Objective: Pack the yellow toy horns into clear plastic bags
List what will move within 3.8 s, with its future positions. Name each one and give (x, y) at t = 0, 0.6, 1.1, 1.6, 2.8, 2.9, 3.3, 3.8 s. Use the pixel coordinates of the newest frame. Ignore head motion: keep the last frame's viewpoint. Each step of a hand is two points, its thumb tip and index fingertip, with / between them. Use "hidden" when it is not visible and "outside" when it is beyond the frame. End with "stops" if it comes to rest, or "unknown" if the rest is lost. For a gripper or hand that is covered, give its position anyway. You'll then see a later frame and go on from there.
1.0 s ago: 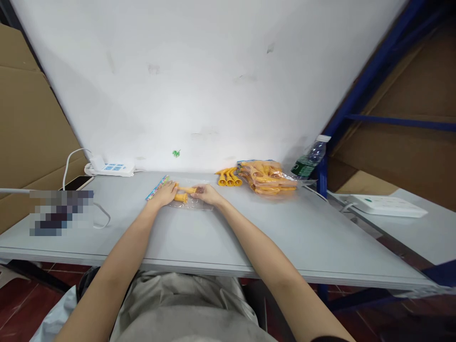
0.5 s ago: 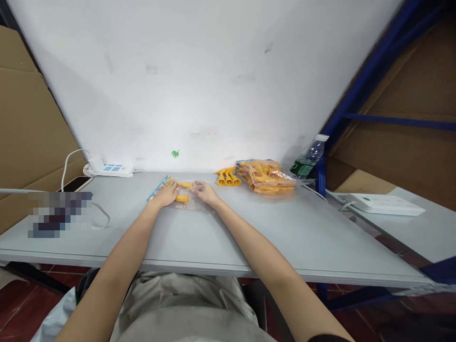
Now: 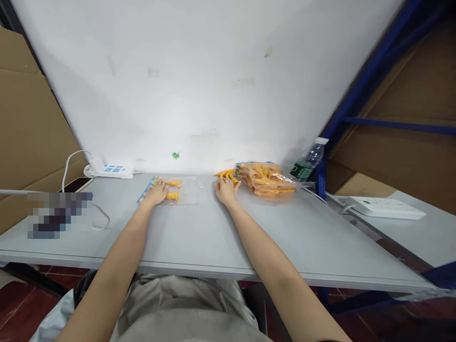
yellow toy horn: (222, 176) (204, 179) (205, 182) hidden (196, 186) (194, 187) (190, 187) (182, 186)
left hand: (166, 186)/(165, 182) (166, 186)/(166, 182) (166, 187)/(165, 182) (163, 186)/(163, 183) (170, 186)/(173, 187) (171, 186)/(173, 188) (169, 185)/(172, 188) (167, 182)/(169, 179)
right hand: (218, 184)/(217, 180) (213, 192)/(203, 181) (207, 186)/(202, 181) unknown

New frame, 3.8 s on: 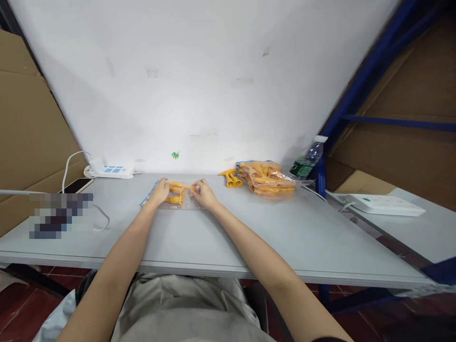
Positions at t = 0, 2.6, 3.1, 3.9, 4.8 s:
yellow toy horn: (229, 179) (210, 184) (191, 190) (184, 194) (179, 192)
right hand: (194, 193)/(192, 188) (212, 188)/(207, 183) (197, 194)/(192, 189) (196, 196)/(194, 193) (228, 183)/(229, 180)

